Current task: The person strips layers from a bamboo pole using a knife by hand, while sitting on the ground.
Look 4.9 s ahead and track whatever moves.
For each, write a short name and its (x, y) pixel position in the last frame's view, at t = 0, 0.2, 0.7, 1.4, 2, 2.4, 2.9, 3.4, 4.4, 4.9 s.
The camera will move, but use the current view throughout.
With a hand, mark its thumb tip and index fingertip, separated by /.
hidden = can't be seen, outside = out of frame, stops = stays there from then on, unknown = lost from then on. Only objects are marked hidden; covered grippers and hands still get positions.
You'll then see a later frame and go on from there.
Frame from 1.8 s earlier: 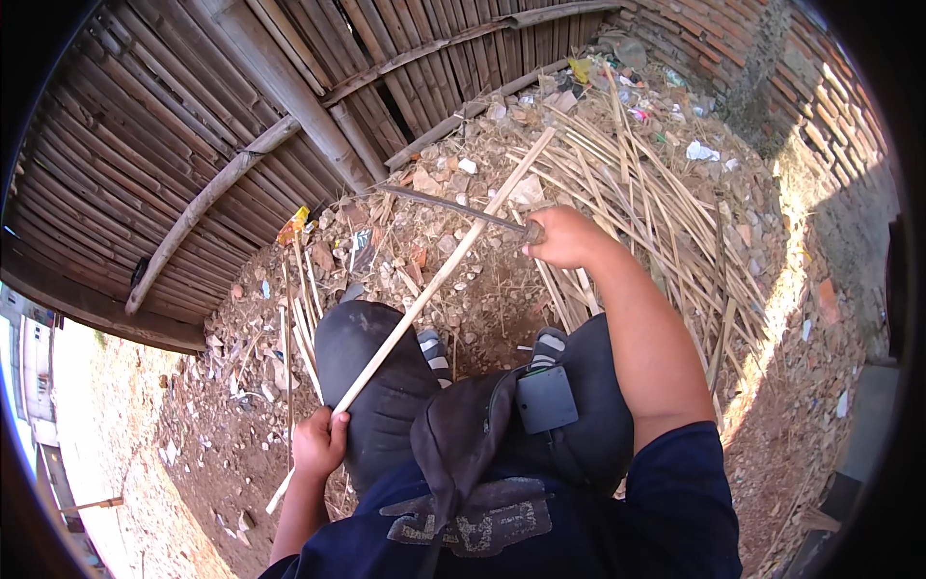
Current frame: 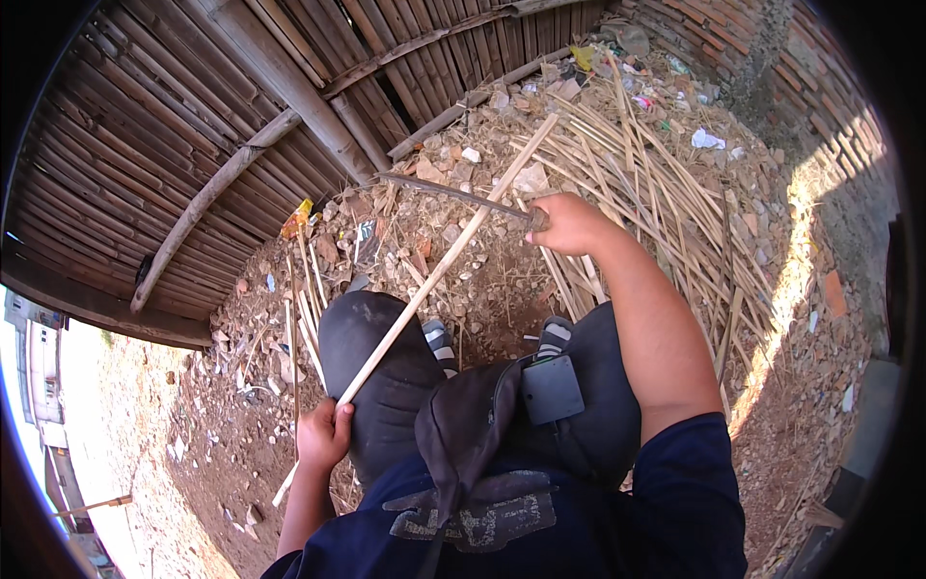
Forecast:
long-bladed knife: (463, 197) (463, 196) (462, 193) (501, 176) (488, 173) (502, 167) (476, 185) (487, 172) stops

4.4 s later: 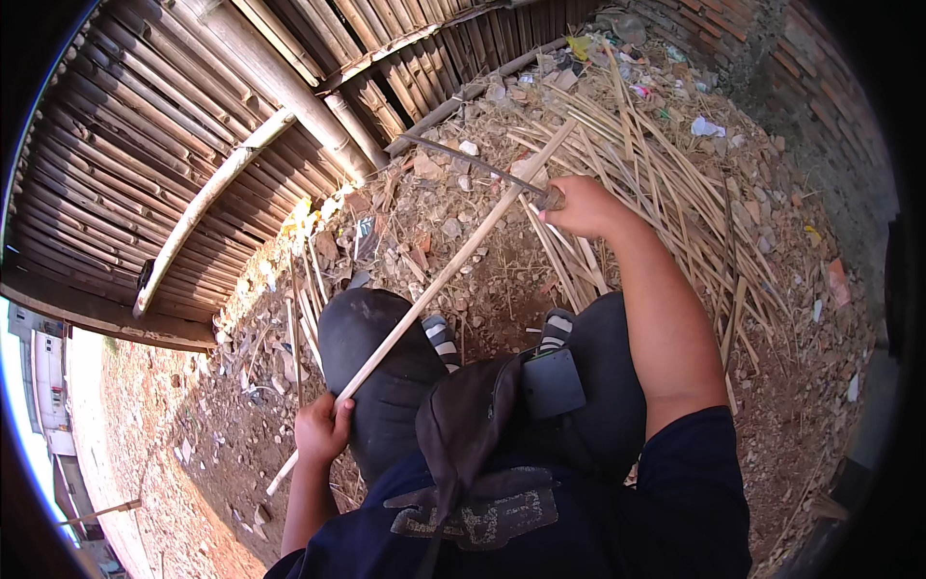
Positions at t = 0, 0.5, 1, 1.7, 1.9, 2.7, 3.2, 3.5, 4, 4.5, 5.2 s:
long-bladed knife: (483, 165) (483, 165) (483, 164) (481, 162) (482, 162) (495, 165) (496, 164) (500, 166) (504, 168) (481, 171) (483, 170)

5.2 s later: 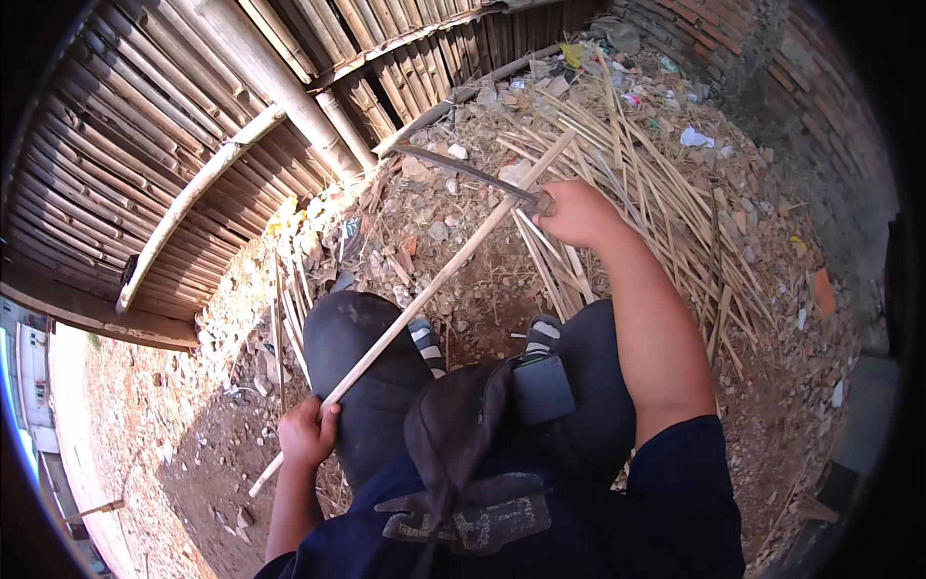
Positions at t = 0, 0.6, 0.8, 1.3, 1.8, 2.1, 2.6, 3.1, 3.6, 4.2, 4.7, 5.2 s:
long-bladed knife: (476, 174) (457, 194) (522, 151) (487, 165) (500, 158) (490, 165) (493, 159) (509, 145) (526, 136) (518, 139) (524, 140) (468, 187)
right hand: (539, 222)/(548, 201) (533, 232)/(533, 206) (552, 216)/(558, 194) (548, 223)/(554, 205) (554, 215)/(559, 196) (556, 216)/(562, 194) (555, 210)/(563, 193) (559, 208)/(565, 194) (562, 205)/(572, 190) (557, 207)/(568, 189) (563, 208)/(570, 191) (540, 227)/(543, 205)

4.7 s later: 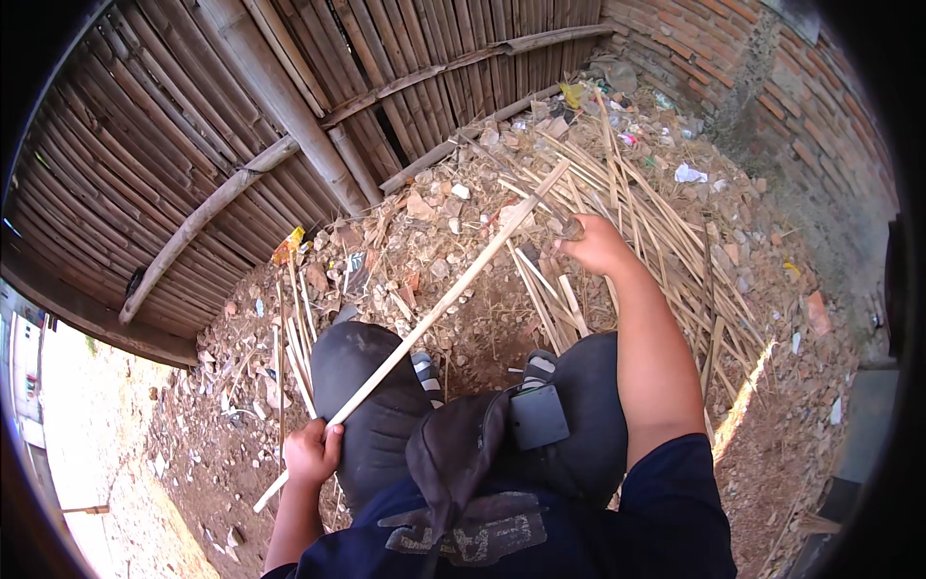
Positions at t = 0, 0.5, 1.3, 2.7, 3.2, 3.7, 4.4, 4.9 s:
long pale bamboo strip: (420, 327) (413, 321) (411, 316) (400, 301) (399, 309) (392, 301) stops
long-bladed knife: (521, 184) (469, 229) (494, 198) (484, 191) (468, 226) (444, 238) stops
right hand: (556, 248)/(563, 232) (534, 267)/(537, 246) (548, 253)/(552, 236) (534, 253)/(541, 234) (528, 267)/(529, 242) (519, 270)/(516, 246) (513, 273)/(514, 254) (513, 274)/(509, 247)

